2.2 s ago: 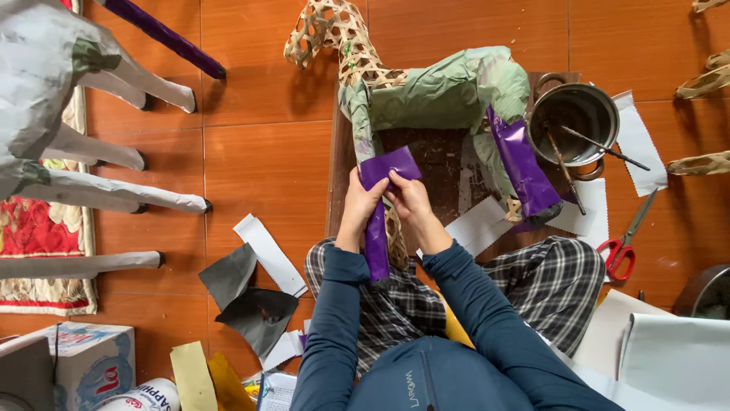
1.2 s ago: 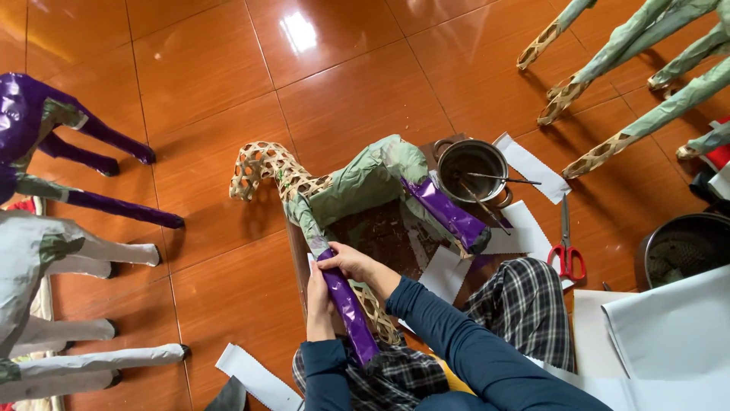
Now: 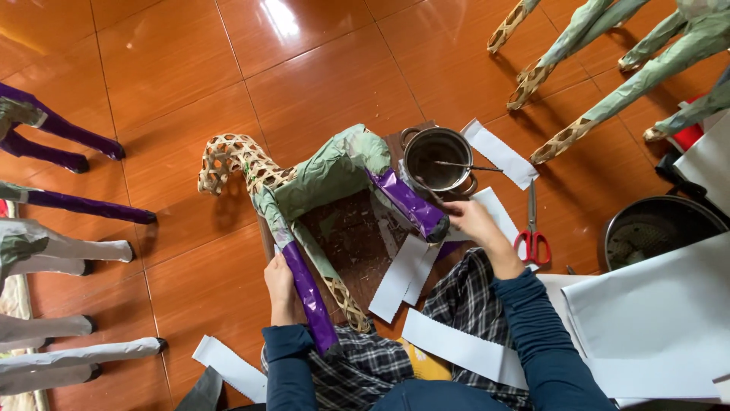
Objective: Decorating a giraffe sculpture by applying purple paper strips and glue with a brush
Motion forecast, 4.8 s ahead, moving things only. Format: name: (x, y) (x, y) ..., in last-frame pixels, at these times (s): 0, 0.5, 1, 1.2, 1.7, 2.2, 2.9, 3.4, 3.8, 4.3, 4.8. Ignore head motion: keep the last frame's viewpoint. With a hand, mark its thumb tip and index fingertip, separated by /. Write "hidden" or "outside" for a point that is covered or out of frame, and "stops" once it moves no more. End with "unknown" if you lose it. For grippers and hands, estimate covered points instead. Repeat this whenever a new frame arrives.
woven giraffe sculpture with green paper body: (319, 183) (316, 189) (288, 211) (284, 216) (274, 221) (284, 215) (321, 193) (319, 191) (320, 180) (253, 160) (269, 198)
short glossy purple paper strip: (290, 255) (290, 258) (298, 262) (302, 259) (299, 260) (302, 259) (307, 254) (314, 253) (317, 248) (291, 178) (331, 225)
thin wooden glue brush: (433, 194) (394, 217) (347, 245) (326, 258) hidden hidden (470, 182) stops
left hand: (282, 254)/(294, 258) (253, 260)/(287, 249) (258, 271)/(286, 244) (262, 273)/(287, 246) (258, 276)/(285, 246) (321, 256)/(285, 250) (289, 241)/(286, 238) (309, 236)/(318, 245) (313, 224)/(282, 223) (245, 309)/(263, 273) (326, 254)/(308, 240)
right hand: (442, 219)/(441, 206) (439, 213)/(436, 208) (383, 230)/(369, 216) (344, 262)/(334, 261) (323, 284)/(319, 280) (410, 202)/(400, 191) (374, 254)/(373, 244) (329, 310)/(328, 295) (321, 294)/(328, 265) (367, 238)/(344, 253) (407, 306)/(402, 302)

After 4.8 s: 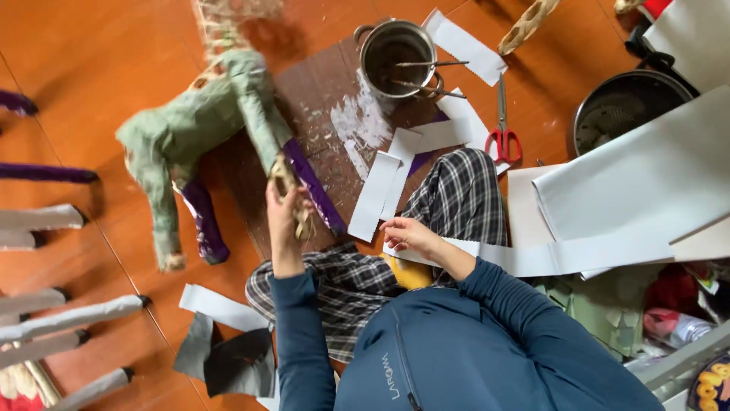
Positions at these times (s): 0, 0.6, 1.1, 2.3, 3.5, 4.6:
woven giraffe sculpture with green paper body: (203, 123) (188, 206) stops
short glossy purple paper strip: (294, 154) (286, 167) (280, 178) stops
square dark gray paper sheet: (194, 346) (194, 346) (194, 346) (218, 373) (272, 336) (257, 351)
torn black paper sheet: (242, 363) (242, 363) (242, 363) (291, 308) (336, 296) (342, 301)
left hand: (293, 186)/(274, 174) (240, 345)/(241, 346) (261, 396)/(263, 396) (238, 339)/(236, 334) (248, 383)/(259, 359) (280, 369)/(277, 350)
right hand: (385, 229)/(380, 226) (384, 233)/(385, 235) (361, 197)/(355, 194) (299, 291)/(281, 266) (332, 269)/(330, 276) (324, 283)/(319, 280)

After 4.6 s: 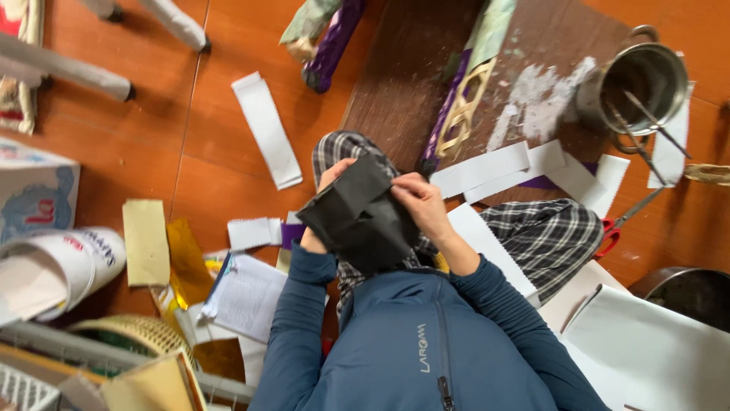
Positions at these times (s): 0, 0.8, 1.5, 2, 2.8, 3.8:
square dark gray paper sheet: (351, 217) (335, 178) (263, 189) (330, 137) stops
torn black paper sheet: (382, 215) (390, 190) (431, 196) (458, 175) (468, 195) (446, 208)
left hand: (291, 217)/(301, 200) (273, 149)/(269, 144) (241, 216)/(205, 216) (469, 211)/(440, 167) (427, 189)/(432, 172) (415, 177)/(414, 172)
right hand: (392, 190)/(389, 183) (404, 193)/(404, 190) (427, 192)/(431, 196) (470, 201)/(472, 202) (497, 203)/(530, 171) (471, 203)/(482, 181)

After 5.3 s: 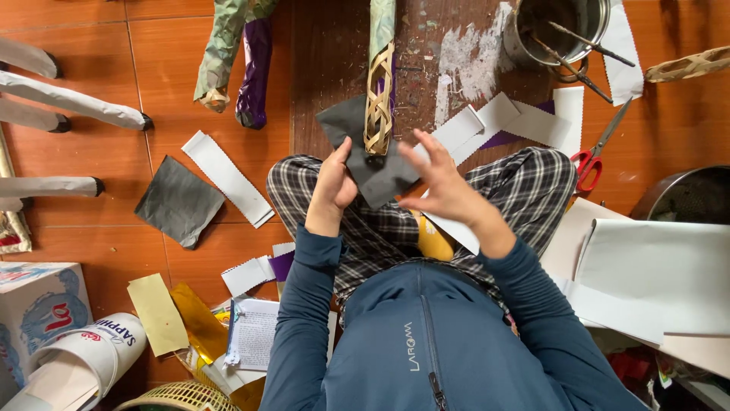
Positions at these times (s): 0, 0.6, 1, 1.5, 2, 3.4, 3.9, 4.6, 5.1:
woven giraffe sculpture with green paper body: (382, 21) (382, 21) (382, 21) (382, 21) (379, 6) outside outside (378, 21) (387, 6)
torn black paper sheet: (367, 154) (367, 134) (374, 134) (372, 126) (377, 115) (374, 130) (373, 136) (367, 135) (368, 133)
long purple paper strip with white back: (459, 231) (459, 231) (459, 231) (459, 231) (459, 231) (459, 231) (459, 231) (452, 214) (456, 211)
left hand: (347, 139)/(354, 131) (376, 163)/(357, 133) (384, 151)/(369, 129) (379, 133)/(361, 113) (394, 111)/(373, 97) (397, 115)/(369, 94) (398, 120)/(375, 101) (385, 118)/(379, 112) (391, 109)/(384, 113)
right hand: (394, 209)/(397, 145) (385, 144)/(389, 140) (385, 157)/(393, 138) (397, 139)/(400, 132) (381, 116)/(385, 102) (381, 133)/(387, 124) (384, 127)/(379, 115) (436, 195)/(443, 169) (441, 175)/(445, 180)

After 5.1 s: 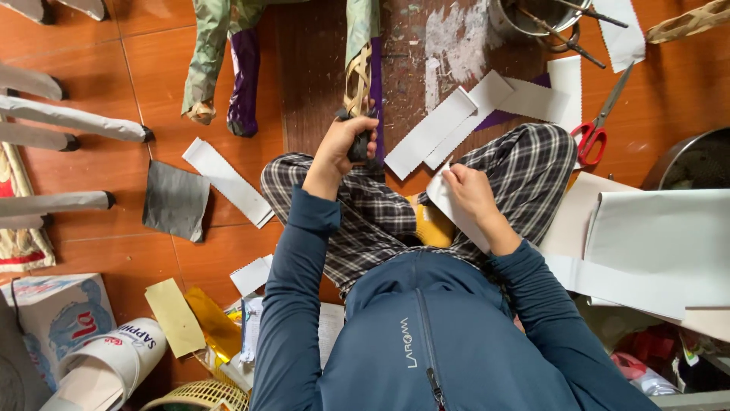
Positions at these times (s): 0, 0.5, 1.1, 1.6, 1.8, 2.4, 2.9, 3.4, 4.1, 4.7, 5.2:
woven giraffe sculpture with green paper body: (360, 17) (297, 11) (349, 37) (358, 30) (362, 28) outside outside outside outside stops
torn black paper sheet: (358, 142) (358, 166) (354, 149) (356, 150) (361, 154) (362, 164) (367, 168) (366, 147) hidden hidden hidden
long purple paper strip with white back: (456, 209) (456, 209) (458, 192) (453, 205) (451, 202) (545, 48) (589, 126) (531, 91) (406, 145) (430, 142) (431, 137)
left hand: (378, 115)/(373, 121) (378, 143)/(374, 138) (368, 117)/(363, 121) (372, 120)/(363, 120) (376, 124)/(365, 123) (378, 138)/(370, 142) (383, 140)/(376, 147) (343, 89)/(377, 125) (348, 136)/(347, 137) (342, 129)/(345, 138) (368, 140)/(351, 118)
right hand: (441, 174)/(446, 179) (433, 192)/(427, 165) (458, 223)/(446, 244) (447, 180)/(458, 182) (436, 186)/(453, 173) (553, 31)/(557, 22) (493, 9)/outside (449, 81)/(435, 51) (382, 176)/(390, 189) (391, 143)/(391, 149) (381, 137)/(379, 144)

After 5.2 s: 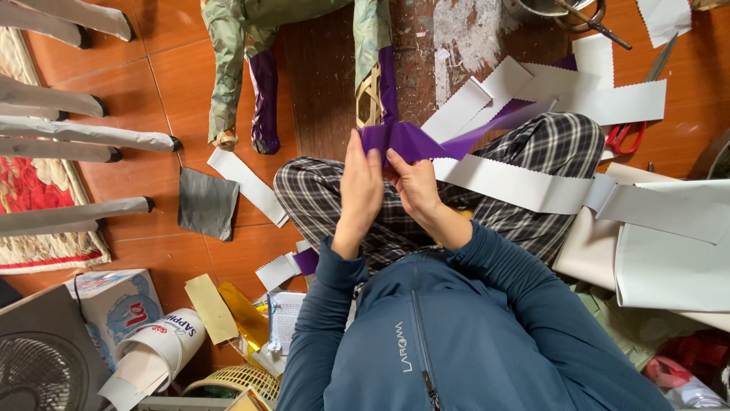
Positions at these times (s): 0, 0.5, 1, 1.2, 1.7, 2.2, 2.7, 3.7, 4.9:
torn black paper sheet: hidden hidden (392, 177) (396, 181) (392, 188) (387, 192) (390, 192) hidden hidden
long purple paper strip with white back: (439, 146) (437, 136) (448, 121) (444, 133) (425, 128) (358, 112) (345, 131) (448, 114) (419, 56)
left hand: (373, 153)/(356, 131) (393, 147)/(361, 124) (384, 138)/(376, 129) (384, 141)/(379, 122) (317, 150)/(290, 138) (333, 123)/(265, 107) (355, 154)/(328, 144) (401, 155)/(367, 127) (461, 122)/(478, 58)
right hand: (388, 148)/(387, 154) (404, 151)/(401, 177) (368, 129)/(374, 148) (370, 137)/(379, 141) (373, 137)/(382, 140) (363, 145)/(370, 135) (371, 142)/(379, 129) (410, 151)/(408, 167) (425, 129)/(425, 119)

